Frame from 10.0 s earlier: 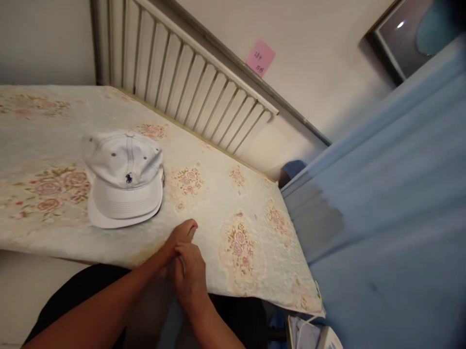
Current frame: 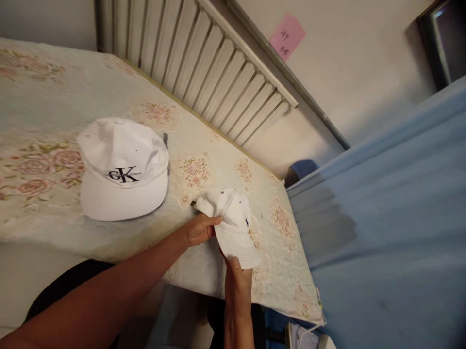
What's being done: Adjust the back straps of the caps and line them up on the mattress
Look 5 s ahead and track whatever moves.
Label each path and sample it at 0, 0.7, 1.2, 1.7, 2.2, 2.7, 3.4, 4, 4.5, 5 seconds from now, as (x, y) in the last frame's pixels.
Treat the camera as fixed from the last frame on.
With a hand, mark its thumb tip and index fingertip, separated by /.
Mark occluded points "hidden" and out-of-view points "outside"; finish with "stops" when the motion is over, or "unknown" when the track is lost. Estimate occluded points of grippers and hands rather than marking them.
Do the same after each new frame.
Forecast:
left hand: (223, 220)/(230, 213) (226, 220)/(233, 216) (227, 220)/(232, 215) (224, 213)/(228, 210) (224, 215)/(229, 214) (224, 215)/(224, 214) (226, 221)/(229, 220) (227, 229)/(226, 232) (226, 231)/(224, 236) (224, 233)/(222, 236)
right hand: (236, 254)/(247, 235) (228, 240)/(235, 227) (227, 239)/(235, 227) unknown

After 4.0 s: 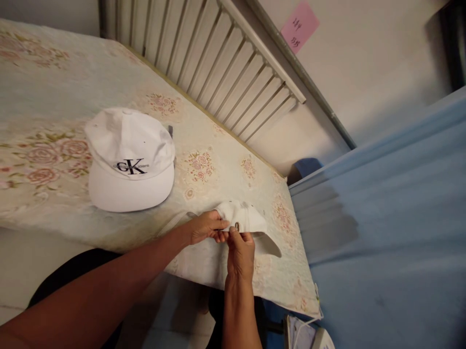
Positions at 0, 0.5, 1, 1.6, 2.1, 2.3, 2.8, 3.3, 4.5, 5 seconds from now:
white cap with dark polo logo: (242, 217) (242, 217) (240, 216) (243, 212) (246, 210) (250, 208) (245, 198) (243, 202) (230, 191) (230, 191)
left hand: (232, 224)/(231, 227) (232, 225)/(229, 230) (230, 227)/(227, 231) (233, 222)/(229, 231) (236, 216)/(230, 224) (237, 214)/(232, 218) (224, 195)/(220, 198) (234, 205)/(240, 207) unknown
right hand: (232, 225)/(234, 229) (241, 221)/(237, 229) (236, 222)/(234, 228) (242, 217)/(238, 224) (258, 206)/(254, 206) (266, 209)/(263, 204) (258, 206)/(258, 200) (247, 206)/(245, 199) (247, 211)/(246, 200) (265, 213)/(250, 201)

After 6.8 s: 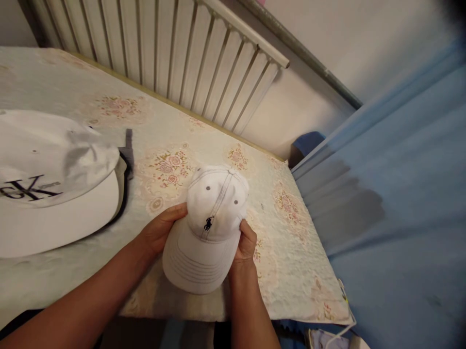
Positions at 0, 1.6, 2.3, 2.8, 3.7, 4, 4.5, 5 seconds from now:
white cap with dark polo logo: (210, 219) (211, 201) (206, 198) (201, 195) (201, 196) (200, 197) stops
left hand: (193, 212)/(205, 200) (202, 216)/(209, 207) (198, 205)/(212, 194) (191, 201)/(196, 186) (176, 190)/(185, 177) (173, 189)/(183, 178) (169, 188)/(190, 185) (192, 207)/(206, 197)
right hand: (238, 218)/(233, 210) (228, 209)/(229, 199) (232, 209)/(235, 198) (239, 207)/(239, 201) (242, 210)/(240, 204) (237, 212)/(237, 208) (221, 219)/(220, 208) (225, 213)/(226, 203)

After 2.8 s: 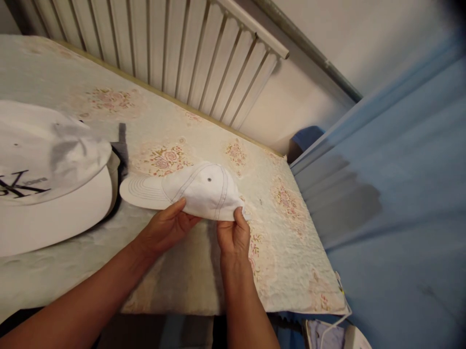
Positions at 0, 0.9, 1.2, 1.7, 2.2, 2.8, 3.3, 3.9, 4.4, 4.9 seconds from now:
left hand: (188, 197)/(193, 182) (171, 185)/(181, 173) (168, 185)/(179, 173) (165, 184)/(187, 180) (189, 203)/(202, 193) (179, 195)/(189, 184) (169, 189)/(180, 177) (167, 187)/(179, 175) (170, 189)/(187, 183) (189, 208)/(195, 187)
right hand: (236, 203)/(237, 196) (240, 205)/(237, 200) (235, 207)/(235, 203) (219, 214)/(217, 203) (222, 209)/(223, 198) (220, 208)/(223, 200) (219, 209)/(223, 202) (236, 206)/(233, 208) (228, 205)/(225, 202) (227, 204)/(224, 202)

